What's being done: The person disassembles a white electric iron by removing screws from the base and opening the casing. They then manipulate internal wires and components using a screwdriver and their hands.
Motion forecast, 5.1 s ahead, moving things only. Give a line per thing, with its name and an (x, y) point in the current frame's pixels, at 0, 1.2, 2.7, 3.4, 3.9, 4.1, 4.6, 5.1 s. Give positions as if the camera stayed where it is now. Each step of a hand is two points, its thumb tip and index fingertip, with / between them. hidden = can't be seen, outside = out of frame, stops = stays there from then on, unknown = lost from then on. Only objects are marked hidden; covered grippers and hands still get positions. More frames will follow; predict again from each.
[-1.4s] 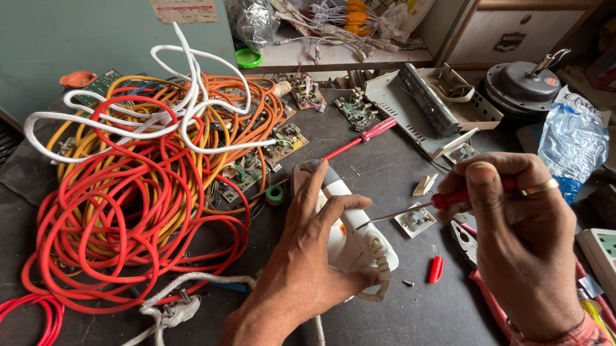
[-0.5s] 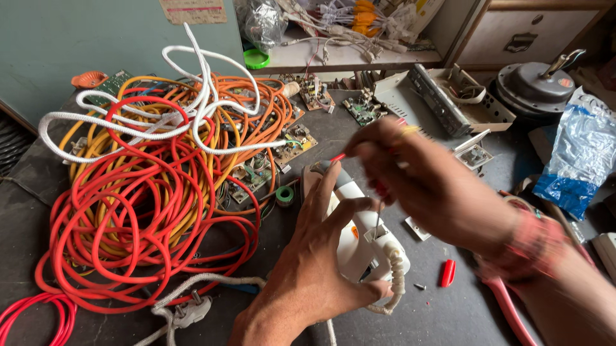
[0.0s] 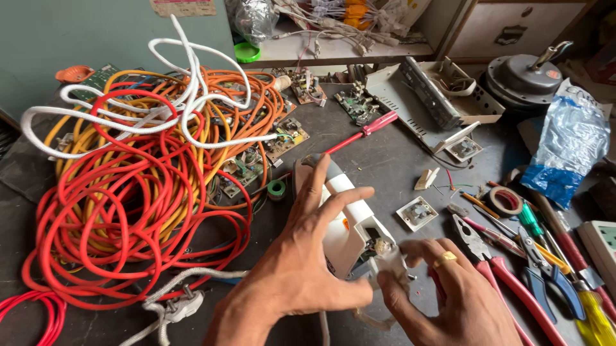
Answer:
white electric iron: (345, 216) (346, 213) (362, 203) (365, 204) (366, 201) (368, 202) (376, 198) (392, 195)
short red-handled screwdriver: (436, 284) (439, 317) hidden (433, 277) (438, 276) (440, 275) (445, 274) (476, 233)
white iron rear cover: (385, 279) (383, 290) (356, 276) (359, 277) hidden hidden hidden hidden
worn braided power cord with plug: (219, 274) (223, 275) (242, 273) (254, 274) (255, 275) (262, 279) (270, 285) (275, 276)
left hand: (362, 285)/(370, 191) (332, 246)/(352, 184) (379, 272)/(348, 242) (361, 287)/(350, 269) (360, 265)/(363, 241) (372, 263)/(366, 242) (368, 247)/(366, 252) (385, 227)/(376, 227)
right hand: (388, 290)/(402, 259) (407, 330)/(409, 311) (375, 321)/(366, 292) (395, 258)/(403, 237) (397, 257)/(404, 237) (401, 255)/(406, 237) (411, 251)/(414, 235) (468, 238)/(459, 215)

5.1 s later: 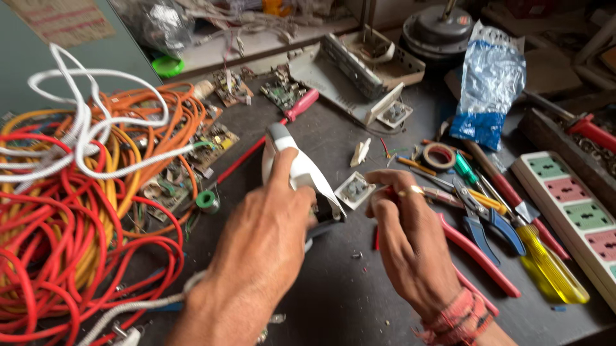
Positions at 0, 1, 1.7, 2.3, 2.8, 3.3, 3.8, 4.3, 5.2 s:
white electric iron: (300, 178) (316, 154) (308, 154) (310, 157) (307, 161) (301, 161) (293, 159) (284, 165) (286, 168)
short red-handled screwdriver: (387, 197) (421, 246) (387, 227) (387, 227) (381, 237) (371, 236) (365, 235) (344, 254) (339, 257)
worn braided power cord with plug: (191, 288) (184, 289) (183, 286) (186, 287) (208, 263) (208, 260) (210, 261) (192, 262) (192, 259)
left hand: (301, 212)/(295, 213) (315, 174)/(308, 162) (312, 183)/(310, 169) (315, 182)/(312, 169) (319, 196)/(316, 185) (314, 200)/(312, 189) (305, 200)/(303, 187) (289, 205)/(294, 193) (291, 207)/(294, 197)
right hand: (379, 203)/(370, 183) (392, 234)/(397, 211) (385, 228)/(381, 219) (393, 212)/(373, 230) (389, 223)/(355, 226) (372, 223)/(355, 241) (359, 226)/(348, 229) (345, 237)/(322, 247) (337, 236)/(327, 241)

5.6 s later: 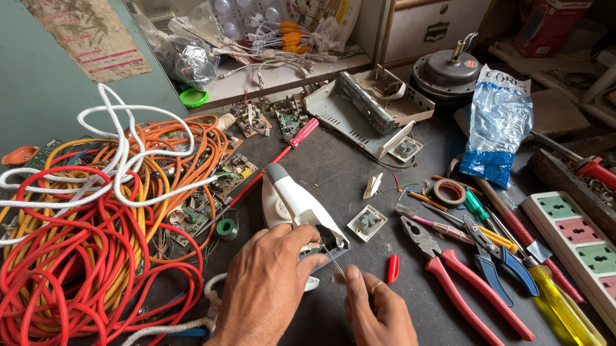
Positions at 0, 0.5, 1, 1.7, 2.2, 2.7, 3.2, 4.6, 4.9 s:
short red-handled screwdriver: (350, 285) (353, 297) (350, 295) (350, 292) (347, 295) (347, 294) (342, 290) (339, 286) (336, 288)
left hand: (323, 255)/(312, 234) (316, 255)/(307, 237) (314, 253)/(304, 241) (314, 252)/(306, 239) (308, 246)/(299, 242) (309, 250)/(303, 241) (310, 249)/(304, 241) (310, 255)/(303, 248) (310, 253)/(301, 248)
right hand: (347, 276)/(345, 274) (337, 292)/(341, 277) (331, 287)/(336, 272) (331, 290)/(337, 266) (330, 292)/(335, 266) (331, 291)/(335, 268) (342, 282)/(337, 280) (346, 282)/(340, 284) (340, 288)/(340, 287)

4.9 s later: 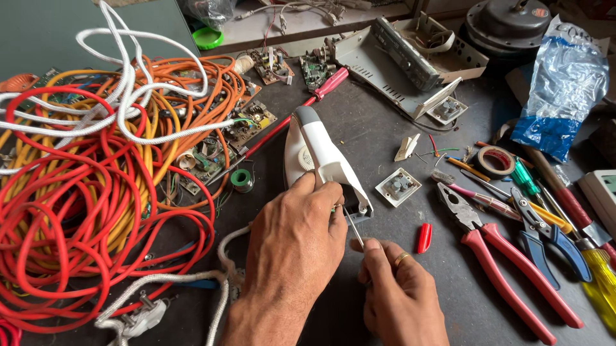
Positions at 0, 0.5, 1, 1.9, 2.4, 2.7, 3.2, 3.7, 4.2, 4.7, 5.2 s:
short red-handled screwdriver: (365, 250) (376, 268) (412, 260) (437, 269) stops
left hand: (339, 209)/(329, 202) (337, 210)/(328, 200) (340, 205)/(332, 193) (340, 208)/(334, 194) (346, 209)/(339, 201) (349, 205)/(334, 208) (345, 210)/(339, 166) (342, 210)/(333, 177) stops
right hand: (365, 251)/(364, 251) (352, 254)/(365, 246) (398, 266)/(411, 249) (349, 228)/(353, 205) (343, 220)/(356, 201) (341, 217)/(359, 205) (343, 216)/(357, 201) (339, 214)/(355, 203) (339, 214)/(354, 201) (346, 215)/(358, 204) (343, 217)/(357, 202)

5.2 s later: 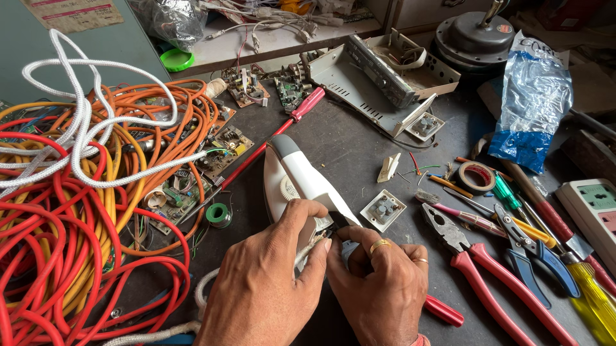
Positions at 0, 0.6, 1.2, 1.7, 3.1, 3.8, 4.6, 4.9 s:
short red-handled screwdriver: (432, 306) (432, 306) (432, 306) (432, 306) (432, 306) (419, 295) (374, 286) (373, 288)
left hand: (327, 243)/(317, 211) (324, 245)/(316, 217) (329, 244)/(319, 215) (323, 244)/(317, 223) (307, 266)/(321, 222) (320, 249)/(320, 234) (317, 241)/(315, 224) (317, 241)/(315, 224)
right hand: (328, 250)/(342, 233) (331, 251)/(343, 233) (327, 252)/(342, 239) (345, 286)/(360, 274) (339, 274)/(342, 255) (407, 313)/(412, 283) (377, 283)/(374, 281) (374, 284)/(373, 281)

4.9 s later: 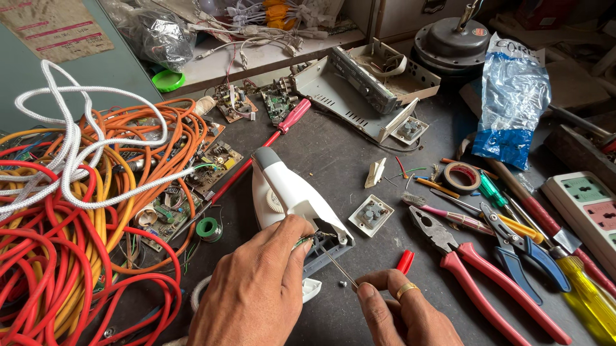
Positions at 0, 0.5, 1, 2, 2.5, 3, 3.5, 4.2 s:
short red-handled screwdriver: (363, 291) (357, 293) (356, 293) (354, 303) (342, 289) (339, 289) (336, 289) (336, 278)
worn braided power cord with plug: (195, 296) (197, 297) (198, 296) (199, 294) (197, 296) (198, 299) (181, 296) (181, 302)
right hand: (365, 287)/(365, 284) (357, 283)/(355, 287) (359, 281)/(351, 292) (359, 301)/(350, 288) (337, 289)/(342, 280) (343, 284)/(342, 275) (349, 281)/(345, 272) (352, 269)/(348, 265)

